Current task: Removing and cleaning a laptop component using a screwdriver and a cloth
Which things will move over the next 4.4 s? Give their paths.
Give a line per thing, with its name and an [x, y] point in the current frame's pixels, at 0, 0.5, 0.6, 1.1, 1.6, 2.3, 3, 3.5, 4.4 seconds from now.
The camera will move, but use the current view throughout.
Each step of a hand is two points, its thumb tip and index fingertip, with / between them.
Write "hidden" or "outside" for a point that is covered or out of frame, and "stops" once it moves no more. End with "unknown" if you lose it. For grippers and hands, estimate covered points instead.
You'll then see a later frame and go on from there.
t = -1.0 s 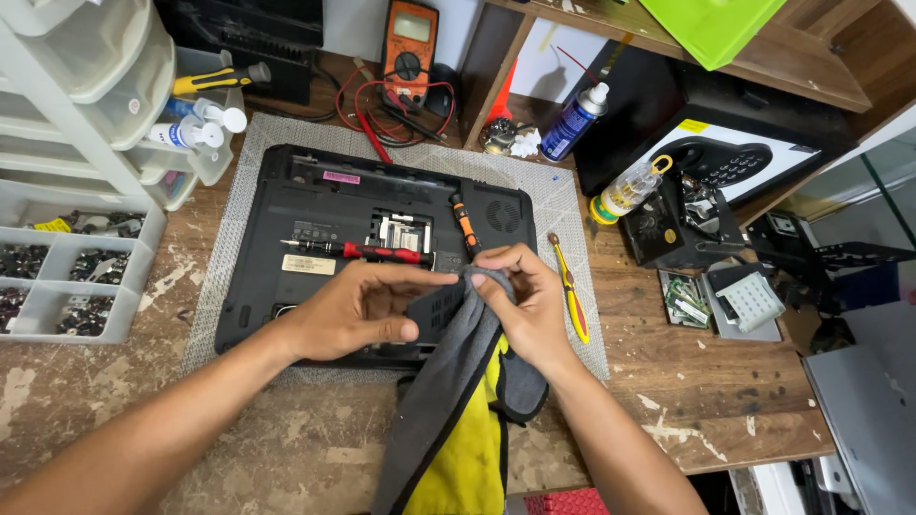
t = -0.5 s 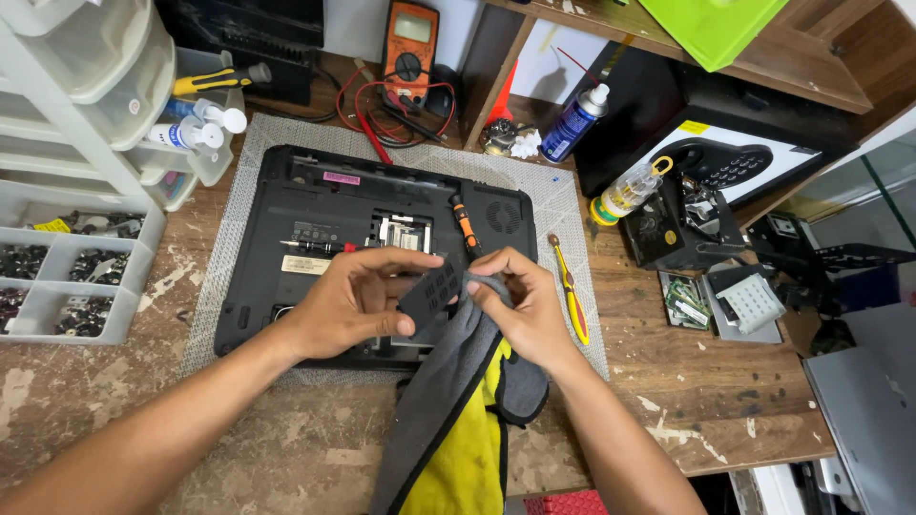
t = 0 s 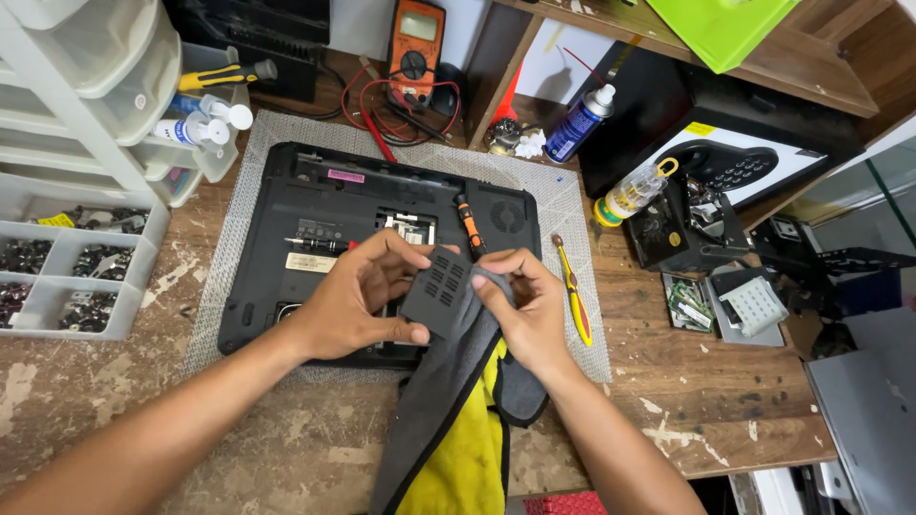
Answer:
small black vented laptop cover: [437, 292] [436, 293] [433, 287] [432, 287] [431, 290] [428, 290] [439, 311] [432, 300] [442, 331]
gray and yellow microfiber cloth: [459, 411] [452, 414] [447, 416] [444, 424] [445, 425] [457, 401] [447, 425] [452, 422] [458, 414]
left hand: [428, 341]/[425, 268] [431, 344]/[419, 278] [430, 337]/[415, 273] [431, 334]/[413, 271] [427, 335]/[415, 273] [417, 323]/[420, 264] [439, 315]/[433, 284] [442, 312]/[436, 294] [442, 352]/[439, 339]
right hand: [476, 280]/[481, 272] [466, 290]/[474, 281] [461, 303]/[466, 293] [459, 311]/[458, 311] [458, 316]/[457, 317] [481, 277]/[485, 270] [458, 333]/[465, 323] [474, 326]/[471, 320] [477, 315]/[473, 308]

